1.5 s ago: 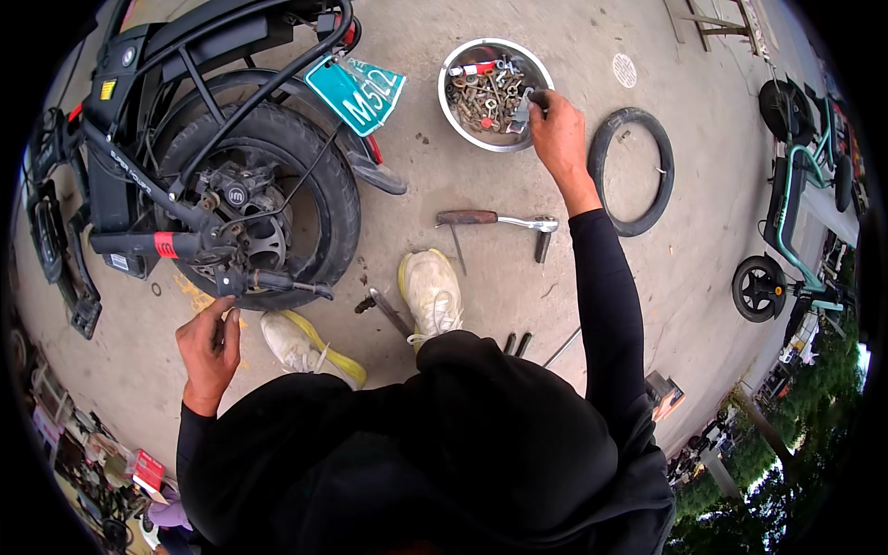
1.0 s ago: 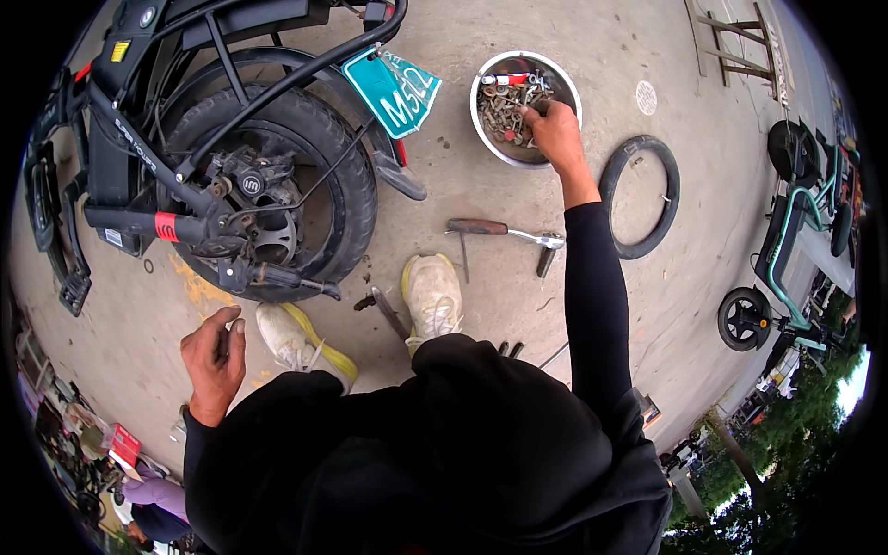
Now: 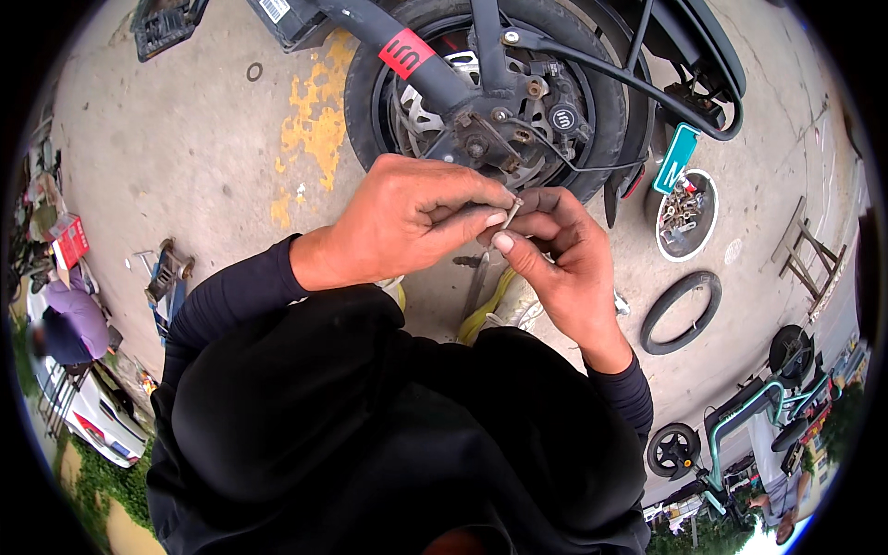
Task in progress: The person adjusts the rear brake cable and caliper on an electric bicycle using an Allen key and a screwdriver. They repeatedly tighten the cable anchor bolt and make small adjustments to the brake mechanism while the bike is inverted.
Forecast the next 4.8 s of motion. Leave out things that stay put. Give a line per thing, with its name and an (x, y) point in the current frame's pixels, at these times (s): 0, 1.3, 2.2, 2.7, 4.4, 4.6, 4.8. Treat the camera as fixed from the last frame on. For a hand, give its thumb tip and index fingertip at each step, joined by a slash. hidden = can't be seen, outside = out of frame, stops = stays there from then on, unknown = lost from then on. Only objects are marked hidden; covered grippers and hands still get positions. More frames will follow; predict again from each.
long thin silver bolt: (511, 214) hidden hidden hidden (531, 149) stops
left hand: (489, 218)/(506, 198) (555, 99)/(561, 67) (538, 95)/(564, 71) (535, 98)/(566, 75) stops
right hand: (498, 238)/(503, 190) (535, 165)/(588, 138) (544, 166)/(575, 146) (542, 167)/(574, 148) (541, 178)/(546, 158) (545, 174)/(547, 154) (542, 170)/(542, 150)

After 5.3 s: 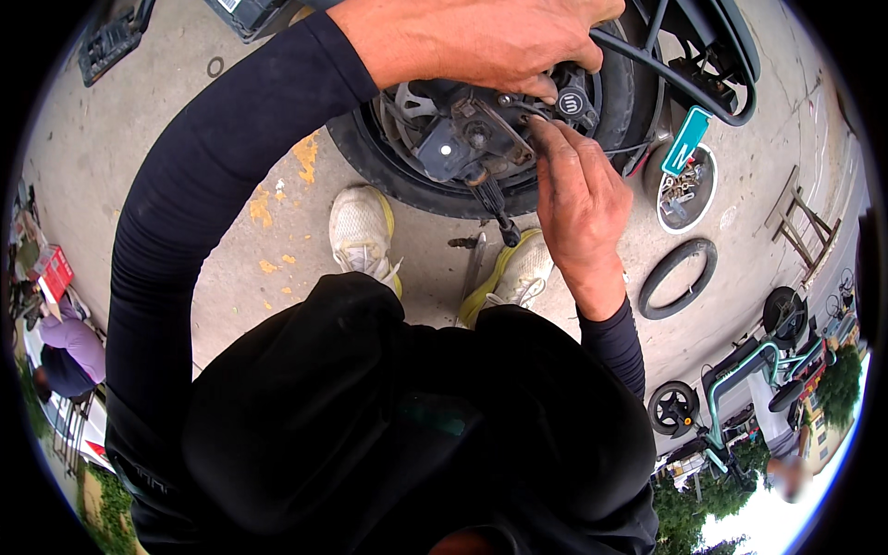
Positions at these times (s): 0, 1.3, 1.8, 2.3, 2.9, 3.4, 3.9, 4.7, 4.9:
long thin silver bolt: (529, 119) (555, 141) (561, 156) (613, 229) (567, 230) (527, 233) (570, 199) (565, 148) (547, 151)
left hand: (546, 80)/(567, 53) (544, 81)/(574, 54) (553, 71)/(598, 41) (527, 190)/(554, 112) (477, 262)/(572, 220) (486, 250)/(515, 233) (494, 170)/(547, 110) (506, 126)/(517, 61) (504, 119)/(513, 50)
right hand: (543, 155)/(539, 118) (554, 152)/(566, 134) (561, 164)/(571, 153) (609, 232)/(584, 219) (518, 260)/(507, 246) (517, 239)/(499, 225) (586, 198)/(558, 188) (577, 155)/(571, 149) (556, 157)/(554, 151)

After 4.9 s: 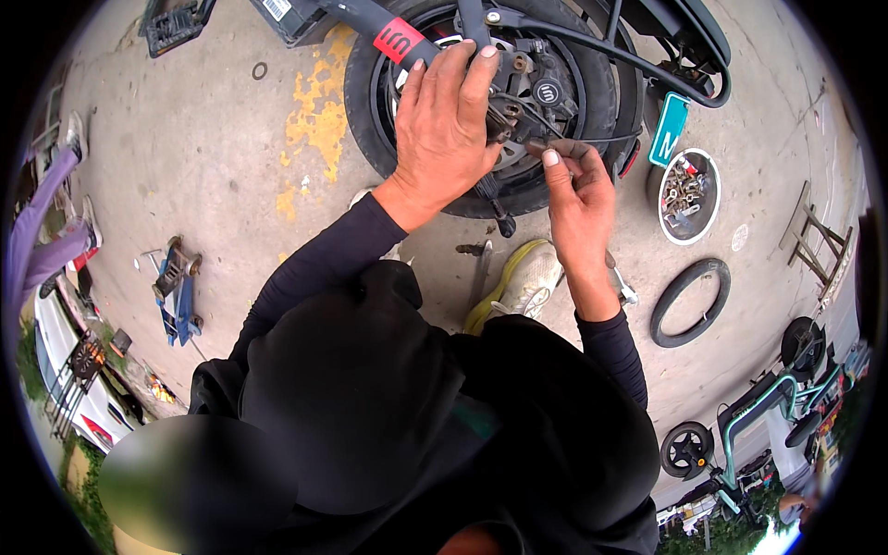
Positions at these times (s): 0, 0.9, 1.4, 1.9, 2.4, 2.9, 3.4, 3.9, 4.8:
black L-shaped Allen key: hidden hidden hidden hidden hidden hidden (581, 257) (568, 259) (531, 166)
left hand: (500, 120)/(492, 49) (503, 126)/(497, 61) (506, 141)/(494, 58) (497, 150)/(495, 63) (500, 157)/(497, 63) (519, 120)/(513, 93) (498, 91)/(487, 70) (498, 60)/(489, 47) (474, 177)/(465, 165)
right hand: (547, 152)/(547, 149) (549, 154)/(559, 146) (528, 142)/(539, 127) (536, 149)/(534, 120) (539, 150)/(530, 117) (542, 190)/(550, 162) (528, 243)/(542, 222) (563, 264)/(572, 265) (491, 179)/(507, 142)

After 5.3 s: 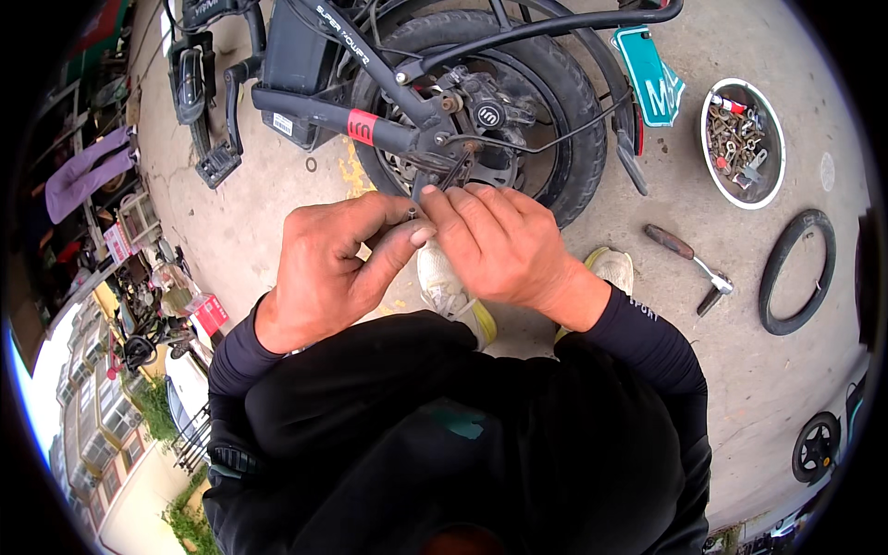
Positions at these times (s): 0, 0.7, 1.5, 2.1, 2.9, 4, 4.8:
black L-shaped Allen key: (447, 183) (453, 171) (432, 202) (427, 205) (428, 205) (419, 197) (406, 194)
left hand: (422, 233)/(412, 218) (429, 219)/(419, 222) (423, 233)/(419, 203) (395, 255)/(426, 203) (428, 248)/(429, 212) (433, 247)/(435, 211) (390, 233)/(339, 210)
right hand: (443, 222)/(439, 192) (456, 224)/(443, 186) (451, 212)/(443, 172) (456, 213)/(435, 169) (454, 194)/(451, 177) (452, 179)/(462, 174) (444, 196)/(436, 180)

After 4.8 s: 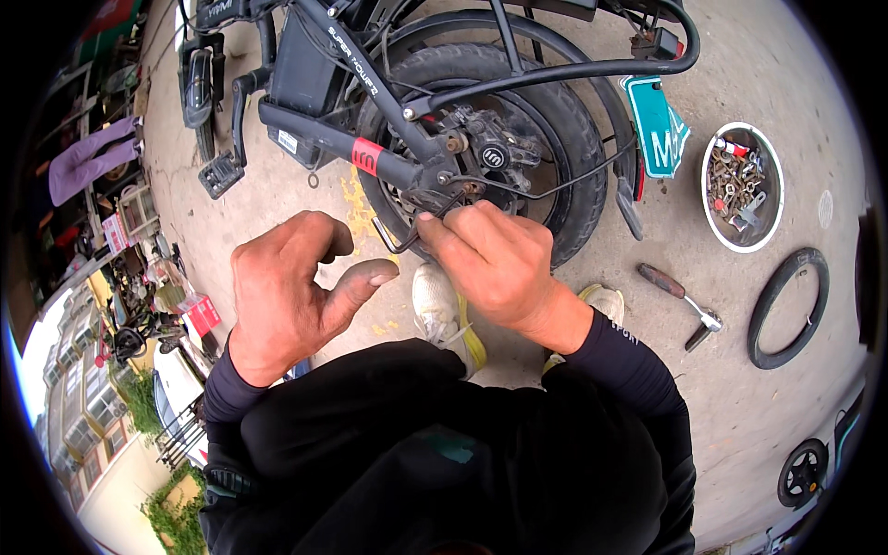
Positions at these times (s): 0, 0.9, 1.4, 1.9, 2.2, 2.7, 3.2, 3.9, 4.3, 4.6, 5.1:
black L-shaped Allen key: (407, 243) (424, 219) (430, 207) (420, 214) (431, 208) (429, 211) (424, 200) (436, 240) (432, 223) (430, 220) (430, 202)
left hand: (389, 275)/(340, 248) (386, 264)/(391, 236) (387, 228)/(368, 231) (419, 228)/(385, 235) (418, 222)/(382, 237) (371, 236)/(425, 200) (377, 233)/(403, 189) (415, 251)/(425, 345) (439, 220)/(434, 264) (438, 234)/(407, 259) (386, 247)/(406, 187)
right hand: (443, 239)/(436, 223) (455, 258)/(456, 222) (511, 192)/(528, 167) (515, 187)/(528, 165) (515, 189)/(527, 165) (509, 187)/(518, 165) (504, 191)/(515, 168) stops

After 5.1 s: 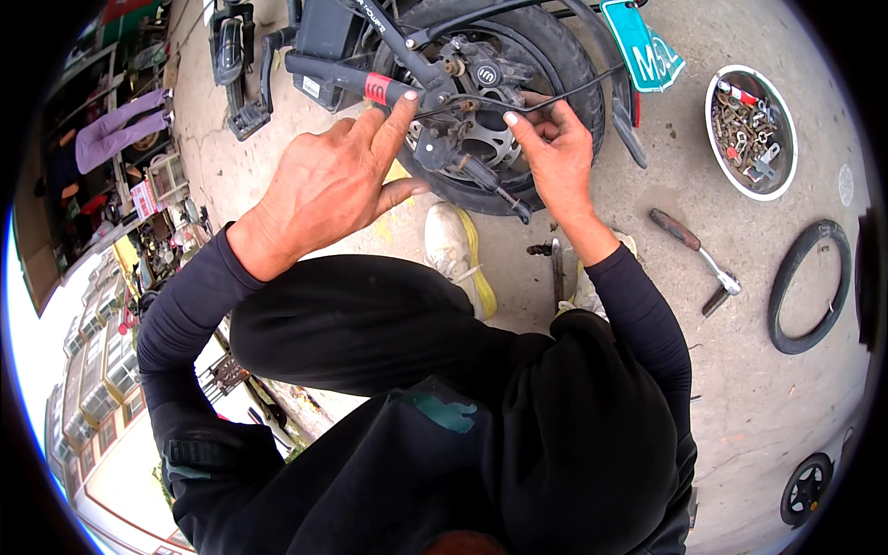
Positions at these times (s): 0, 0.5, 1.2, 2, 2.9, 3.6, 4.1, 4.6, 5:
black L-shaped Allen key: (430, 114) (427, 114) (424, 117) (433, 137) (436, 128) (429, 117) (430, 115) (418, 120) (430, 116)
left hand: (388, 154)/(408, 99) (357, 133)/(411, 93) (400, 135)/(395, 119) (446, 169)/(416, 140) (410, 150)/(422, 116) (387, 145)/(397, 123) (380, 144)/(409, 105) (396, 152)/(404, 114) (380, 131)/(416, 89)
right hand: (507, 120)/(518, 100) (508, 119)/(518, 100) (509, 119)/(520, 100) (510, 120)/(521, 101) (510, 128)/(520, 108) (509, 124)/(520, 106) (510, 123)/(522, 103) (515, 132)/(530, 116) (510, 136)/(527, 119)

